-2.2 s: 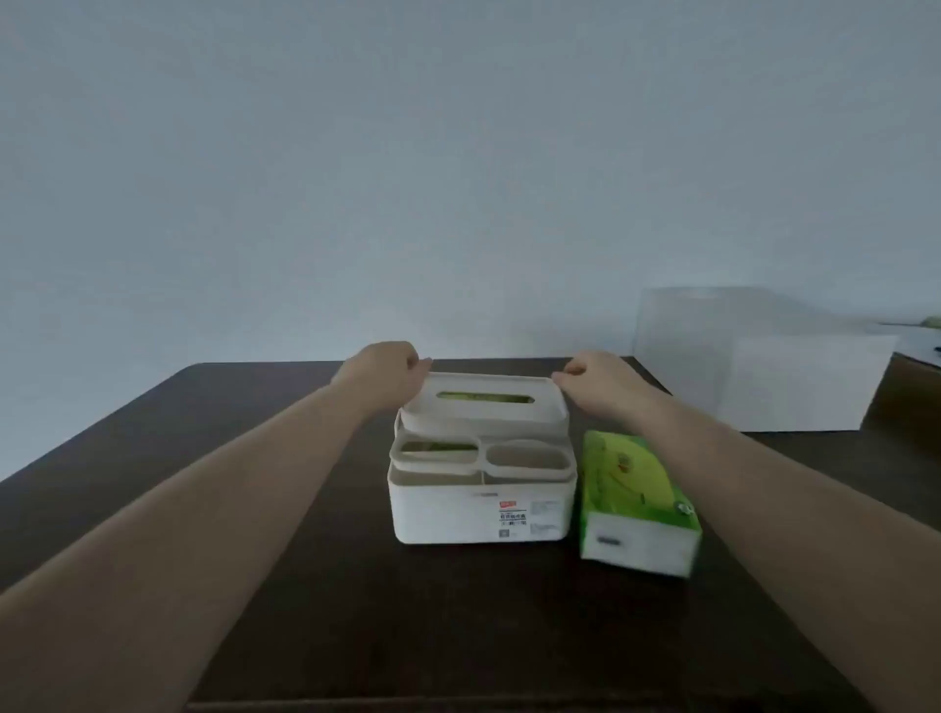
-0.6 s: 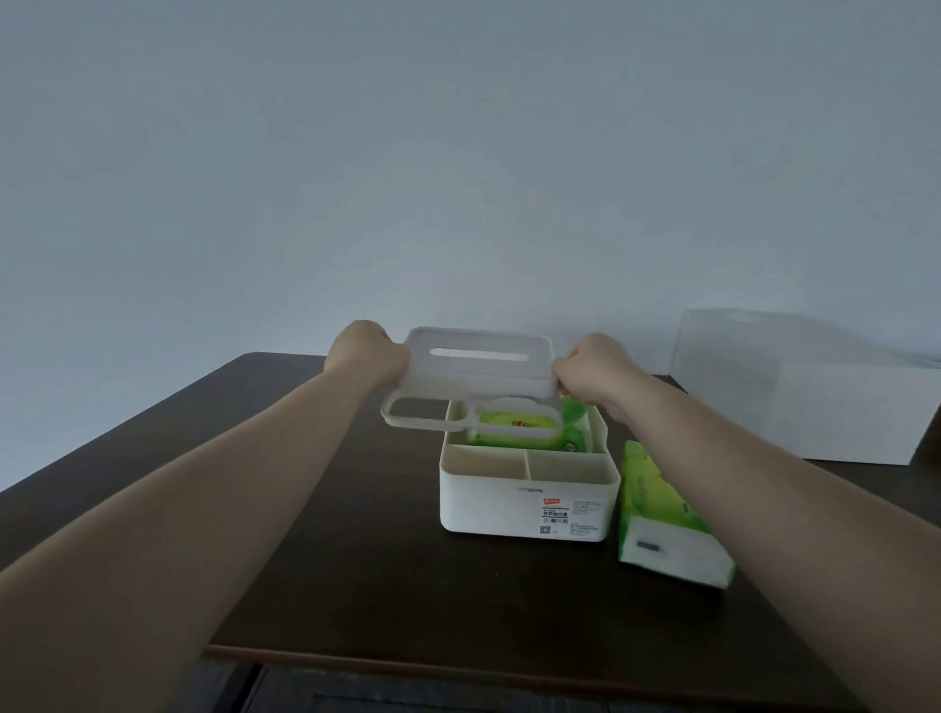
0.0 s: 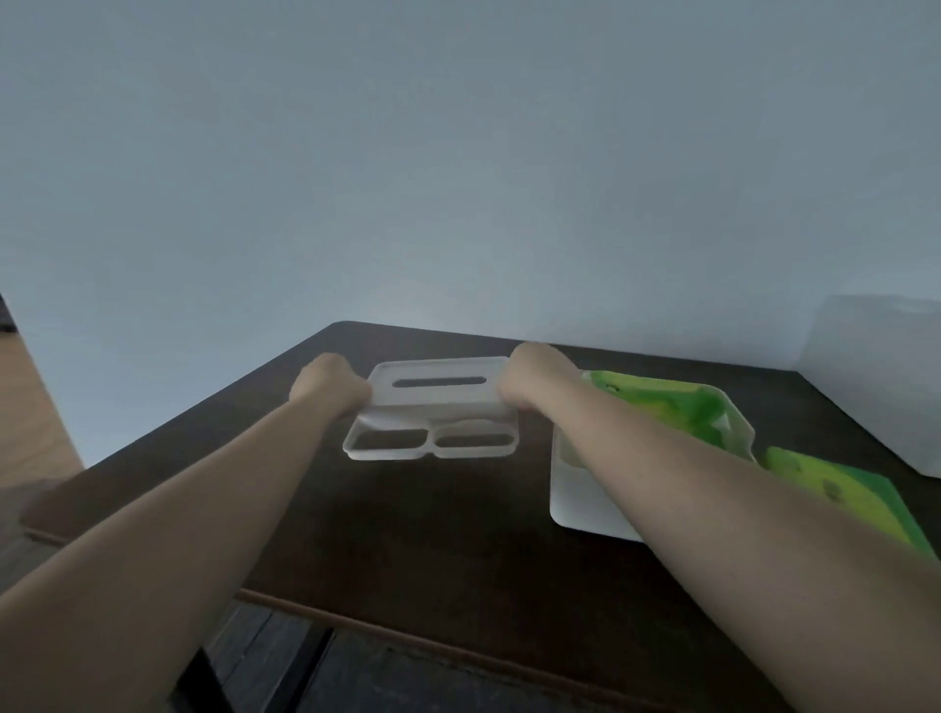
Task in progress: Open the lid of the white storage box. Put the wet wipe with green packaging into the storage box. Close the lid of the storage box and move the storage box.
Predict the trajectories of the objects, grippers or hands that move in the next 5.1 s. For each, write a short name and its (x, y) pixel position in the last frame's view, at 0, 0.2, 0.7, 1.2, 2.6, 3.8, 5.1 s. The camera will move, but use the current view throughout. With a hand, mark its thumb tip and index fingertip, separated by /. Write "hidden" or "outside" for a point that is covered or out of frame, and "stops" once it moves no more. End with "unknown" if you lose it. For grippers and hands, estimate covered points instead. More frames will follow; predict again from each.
white slotted box lid: (435, 406) (414, 432) (413, 442) (433, 447) (433, 447) (433, 447) (520, 357)
green wet wipe pack: (848, 500) (848, 500) (848, 500) (848, 500) (819, 350) (676, 417) (677, 414)
green wet wipe pack: (662, 407) (662, 407) (662, 407) (662, 407) (594, 329) (541, 402) (541, 402)
left hand: (344, 394)/(351, 403) (323, 418)/(327, 421) (331, 420)/(336, 419) (467, 367)/(460, 382) (542, 297)/(540, 306) (466, 365)/(464, 373) (450, 322)/(444, 334)
right hand: (515, 391)/(523, 400) (490, 416)/(493, 431) (496, 433)/(494, 444) (648, 333)/(644, 327) (764, 333)/(799, 268) (609, 417)/(576, 370) (603, 331)/(598, 340)

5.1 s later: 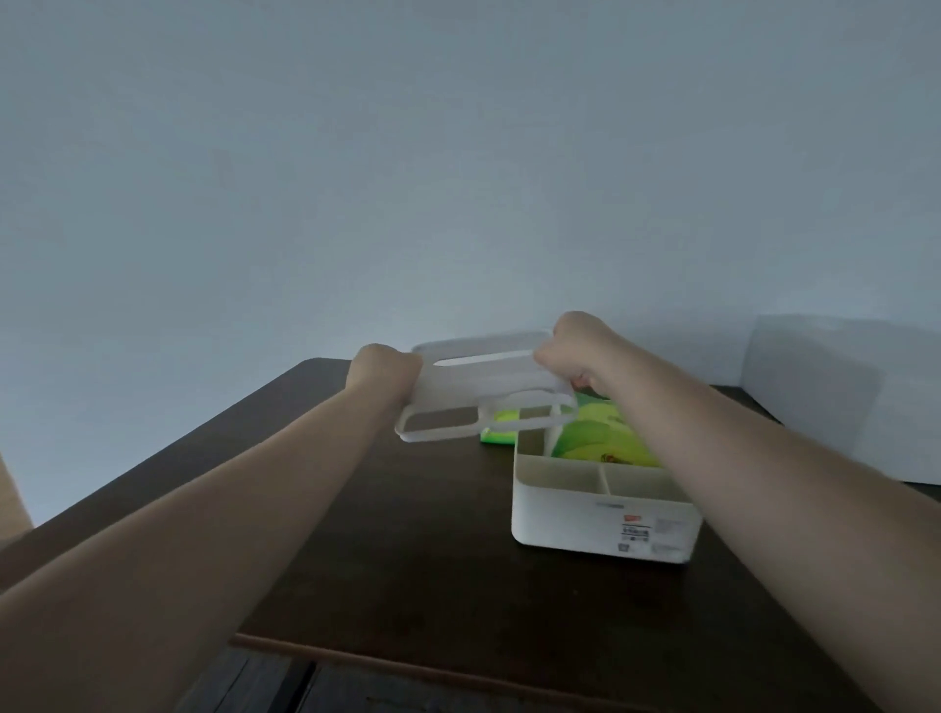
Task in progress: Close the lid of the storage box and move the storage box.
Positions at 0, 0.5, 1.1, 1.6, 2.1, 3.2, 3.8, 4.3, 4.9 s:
white slotted box lid: (485, 385) (600, 421) (593, 439) (590, 444) (587, 441) (587, 437) (586, 436) (648, 419) (710, 371)
white storage box: (606, 501) (606, 501) (606, 501) (606, 501) (606, 501) (606, 501) (602, 510) (671, 486) (725, 409)
green wet wipe pack: (606, 440) (606, 440) (606, 440) (606, 440) (606, 440) (606, 440) (625, 430) (697, 407) (740, 349)
left hand: (414, 355)/(409, 367) (523, 394)/(526, 407) (524, 410)/(543, 409) (514, 423)/(531, 413) (513, 418)/(527, 410) (512, 416)/(514, 451) (516, 468)/(517, 495) (585, 439)/(591, 468) (660, 383)/(664, 396)
right hand: (554, 358)/(551, 367) (682, 415)/(683, 421) (682, 433)/(683, 438) (694, 434)/(690, 446) (692, 437)/(689, 447) (675, 424)/(678, 448) (703, 499)/(689, 505) (772, 478)/(756, 484) (797, 401)/(789, 409)

